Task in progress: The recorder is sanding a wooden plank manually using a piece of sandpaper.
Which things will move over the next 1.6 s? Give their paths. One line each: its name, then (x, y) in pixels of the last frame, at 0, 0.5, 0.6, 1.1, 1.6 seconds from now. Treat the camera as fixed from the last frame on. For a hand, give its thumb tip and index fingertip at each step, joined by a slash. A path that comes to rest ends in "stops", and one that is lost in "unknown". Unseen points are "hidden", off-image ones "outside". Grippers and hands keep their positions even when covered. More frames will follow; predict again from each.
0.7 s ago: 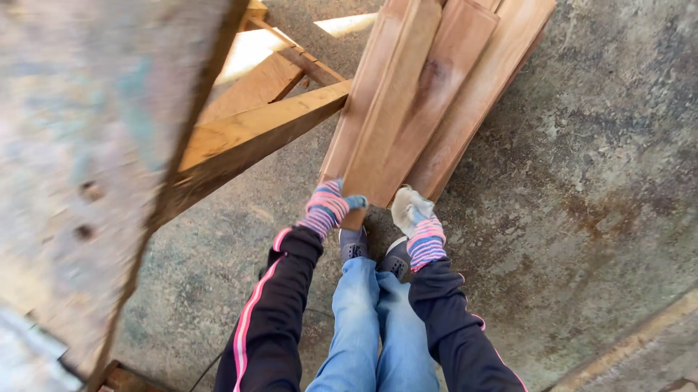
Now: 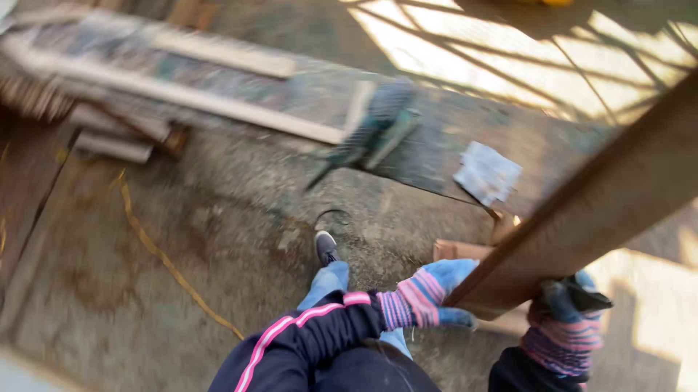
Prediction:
brown wooden plank: (594, 205) (246, 236) (229, 245) (193, 217) (186, 210)
folded piece of sandpaper: (587, 296) (272, 225) (256, 229) (200, 195) (198, 189)
left hand: (473, 318)/(484, 276) (309, 294)/(313, 275) (291, 301)/(293, 276) (234, 291)/(244, 275) (171, 259)/(178, 252)
right hand: (551, 289)/(561, 269) (269, 243)/(269, 234) (252, 243)/(254, 235) (202, 206)/(203, 200) (198, 199)/(196, 194)

